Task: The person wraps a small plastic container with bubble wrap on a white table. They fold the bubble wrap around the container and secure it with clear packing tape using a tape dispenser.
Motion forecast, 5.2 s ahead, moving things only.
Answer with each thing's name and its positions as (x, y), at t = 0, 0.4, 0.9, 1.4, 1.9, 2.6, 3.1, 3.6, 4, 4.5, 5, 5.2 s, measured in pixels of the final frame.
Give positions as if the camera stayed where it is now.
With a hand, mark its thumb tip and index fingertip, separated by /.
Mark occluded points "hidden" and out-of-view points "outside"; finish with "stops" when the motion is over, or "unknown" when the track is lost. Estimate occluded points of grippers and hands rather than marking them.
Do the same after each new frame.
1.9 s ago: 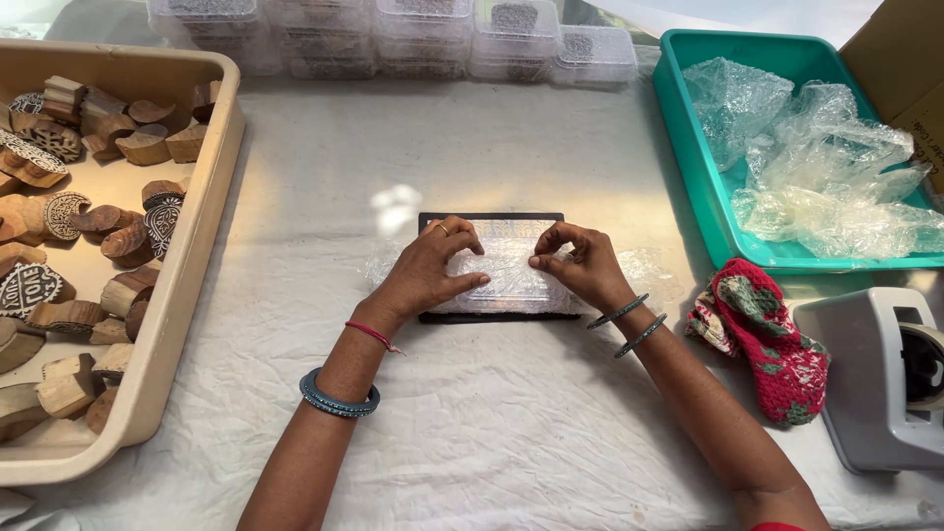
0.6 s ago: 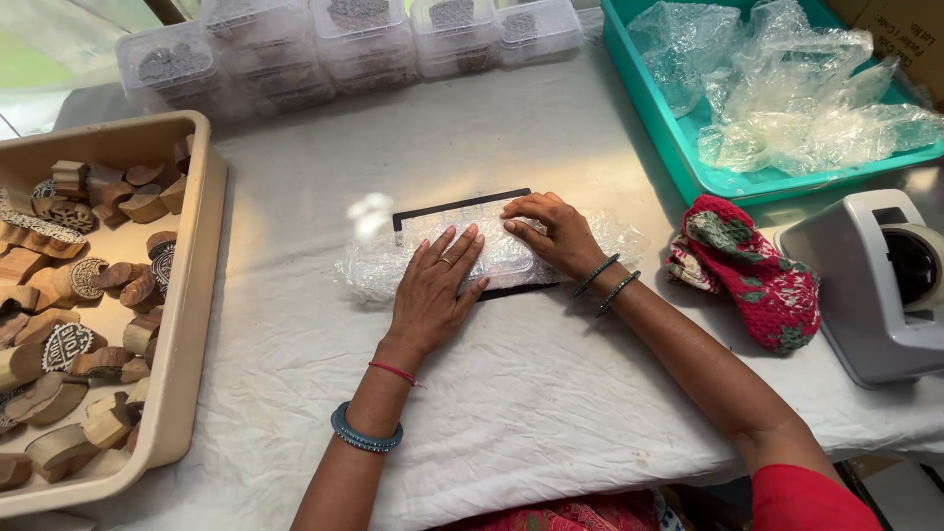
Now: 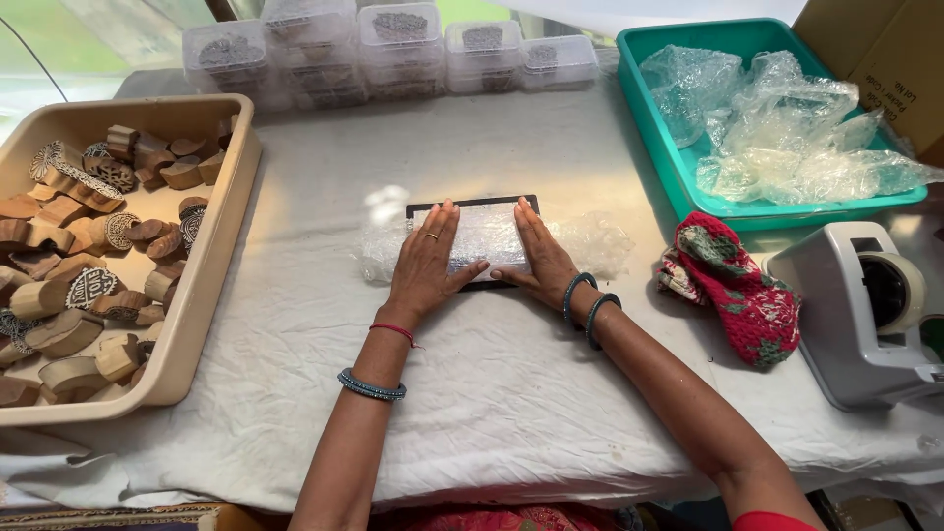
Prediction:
left hand: (490, 266)/(458, 206) (486, 272)/(452, 219) (416, 256)/(406, 223) (486, 269)/(472, 228) (469, 261)/(461, 236) (475, 261)/(456, 235) (463, 248)/(451, 237) (460, 241)/(445, 234) (459, 244)/(453, 231) (437, 227)/(428, 224) (461, 246)/(464, 232) (461, 241)/(461, 230)
right hand: (492, 273)/(515, 203) (499, 276)/(514, 198) (491, 287)/(512, 209) (495, 281)/(517, 203) (499, 279)/(519, 206) (487, 251)/(487, 225) (494, 241)/(500, 233) (491, 240)/(494, 234) (492, 241)/(495, 236) (497, 237)/(503, 219) (497, 235)/(504, 220) (496, 227)/(502, 219)

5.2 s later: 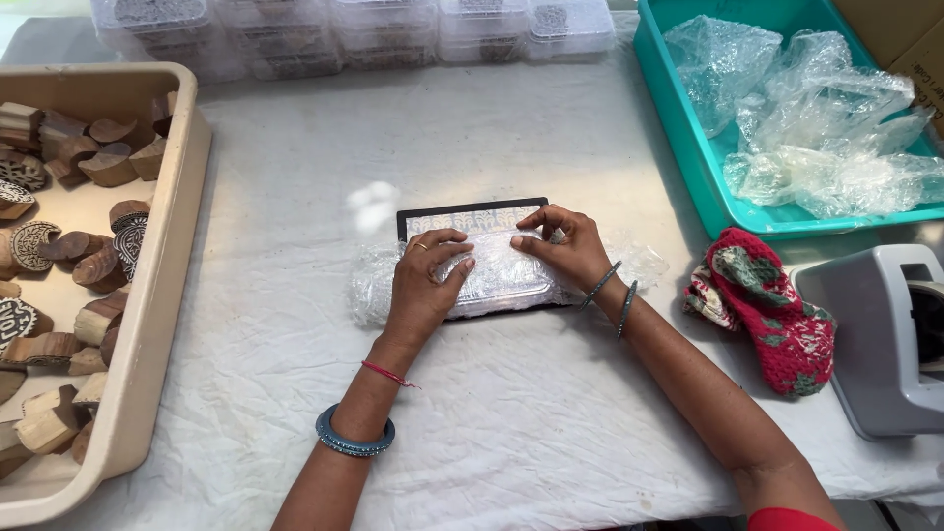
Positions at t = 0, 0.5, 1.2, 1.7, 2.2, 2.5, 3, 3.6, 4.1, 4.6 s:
strip of clear tape: hidden hidden hidden outside outside outside outside (566, 266) (497, 238) (497, 233)
left hand: (475, 264)/(473, 250) (469, 260)/(467, 239) (465, 255)/(463, 234) (462, 259)/(461, 238) (459, 261)/(457, 239) (458, 261)/(456, 238) (460, 261)/(455, 242) (476, 253)/(473, 234) stops
right hand: (513, 245)/(518, 232) (545, 235)/(542, 218) outside outside outside outside outside (582, 270)/(575, 265) (503, 230)/(506, 228) (499, 233)/(510, 217)

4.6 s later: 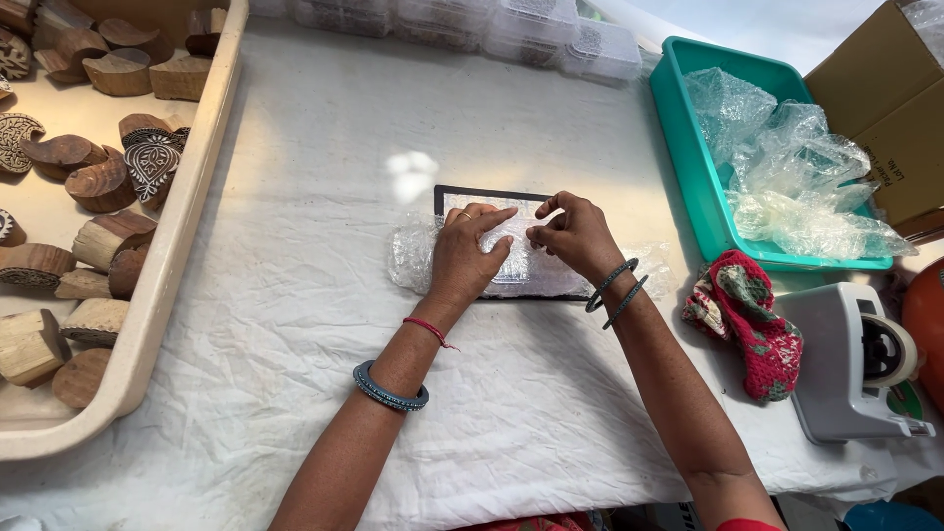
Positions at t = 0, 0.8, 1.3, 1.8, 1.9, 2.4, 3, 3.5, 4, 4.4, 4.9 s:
bubble-wrapped plastic container: (516, 258) (520, 261) (528, 260) (524, 258) (527, 258) (523, 257) (536, 258) (511, 257) (505, 252) (498, 254) (491, 258)
left hand: (512, 242)/(513, 222) (511, 243)/(529, 233) (507, 242)/(529, 233) (508, 243)/(530, 232) (508, 243)/(529, 233) (499, 228)/(496, 206) (594, 288)/(601, 248) (588, 284)/(590, 246) (589, 286)/(587, 246) (572, 282)/(576, 226) (585, 258)/(544, 182)
right hand: (530, 229)/(541, 216) (527, 240)/(543, 239) (545, 236)/(550, 230) (538, 258)/(568, 266) (558, 265)/(587, 275) (571, 313)/(587, 254) (627, 269)/(636, 230) (591, 267)/(604, 248) (596, 240)/(602, 224) (583, 230)/(582, 219) (555, 201)/(550, 223)

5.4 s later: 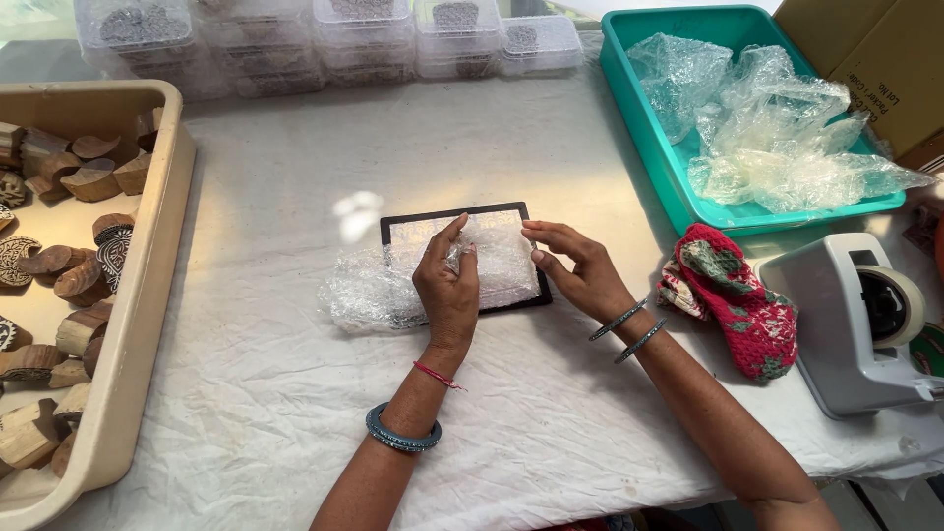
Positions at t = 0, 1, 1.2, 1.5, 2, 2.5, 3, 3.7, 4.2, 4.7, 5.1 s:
bubble-wrapped plastic container: (450, 277) (447, 283) (443, 277) (442, 279) (439, 280) (439, 280) (432, 279) (436, 282) (422, 285) (425, 277) (433, 275)
left hand: (470, 249)/(465, 216) (462, 284)/(452, 247) (460, 287)/(448, 250) (461, 289)/(449, 254) (449, 266)/(414, 221) (448, 271)/(437, 251) (440, 263)/(439, 256) (432, 275)/(425, 263) (402, 350)/(392, 321) (403, 317)/(398, 316) (390, 286)/(368, 245)
right hand: (532, 257)/(521, 234) (479, 273)/(471, 232) (512, 239)/(504, 200) (496, 250)/(486, 218) (496, 260)/(472, 228) (496, 259)/(474, 223) (452, 264)/(433, 229) (447, 281)/(431, 252) (439, 285)/(426, 252) stops

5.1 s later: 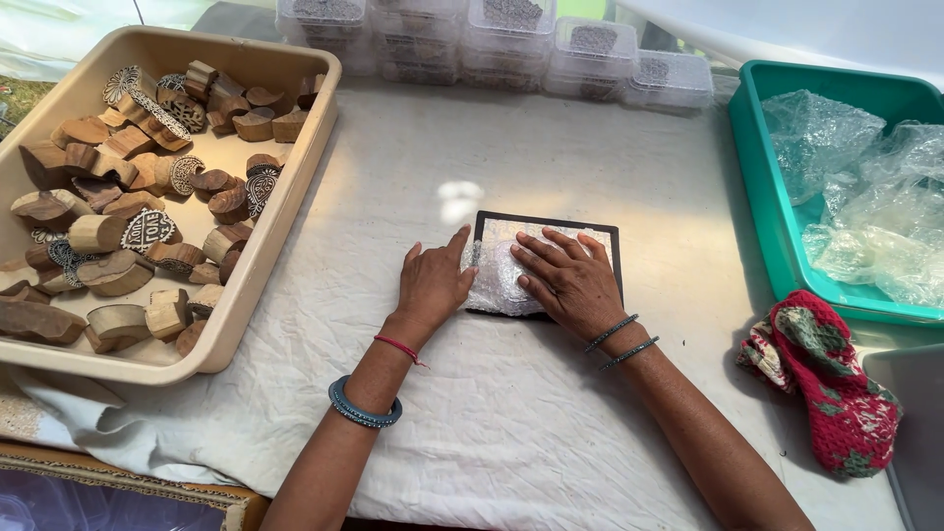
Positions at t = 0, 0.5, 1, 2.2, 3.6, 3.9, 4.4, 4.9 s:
left hand: (473, 271)/(463, 229) (485, 285)/(478, 275) (471, 294)/(474, 282) (483, 310)/(477, 278) (429, 290)/(449, 270) (427, 281)/(443, 269) (364, 241)/(362, 240) (449, 265)/(416, 240)
right hand: (520, 281)/(514, 248) (520, 279)/(516, 247) (520, 281)/(514, 247) (515, 296)/(480, 272) (518, 299)/(489, 281) stops

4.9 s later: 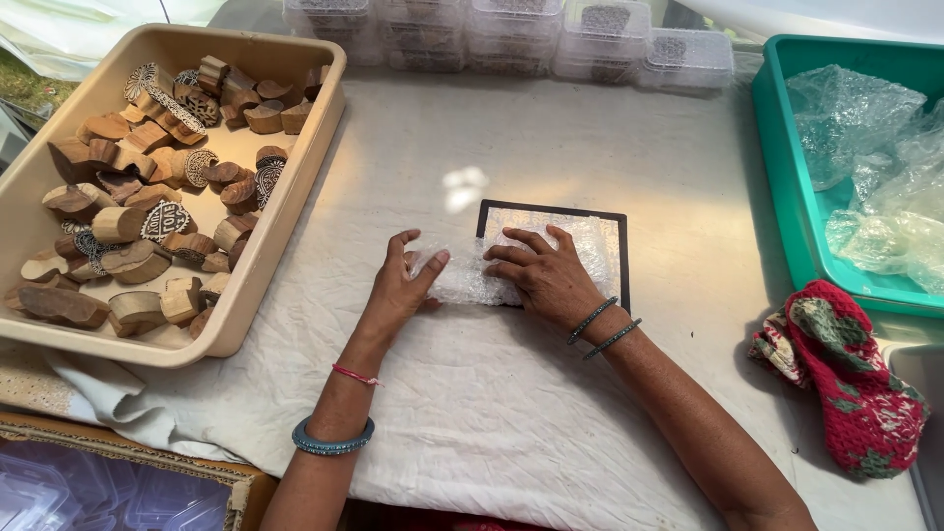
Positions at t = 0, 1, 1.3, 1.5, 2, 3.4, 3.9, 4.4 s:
bubble-wrapped plastic container: (513, 268) (521, 269) (519, 269) (518, 270) (528, 264) (544, 264) (547, 262) (552, 260)
left hand: (444, 255)/(416, 231) (482, 286)/(451, 225) (460, 268)/(436, 226) (459, 277)/(429, 229) (455, 243)/(464, 233) (517, 269)/(481, 220) (555, 291)/(524, 228) (561, 293)/(538, 226)
right hand: (513, 290)/(488, 271) (512, 282)/(477, 262) (513, 297)/(491, 292) (515, 299)/(490, 290) (520, 293)/(490, 284) (536, 239)/(534, 224) (574, 231)/(555, 194) (577, 218)/(556, 191)

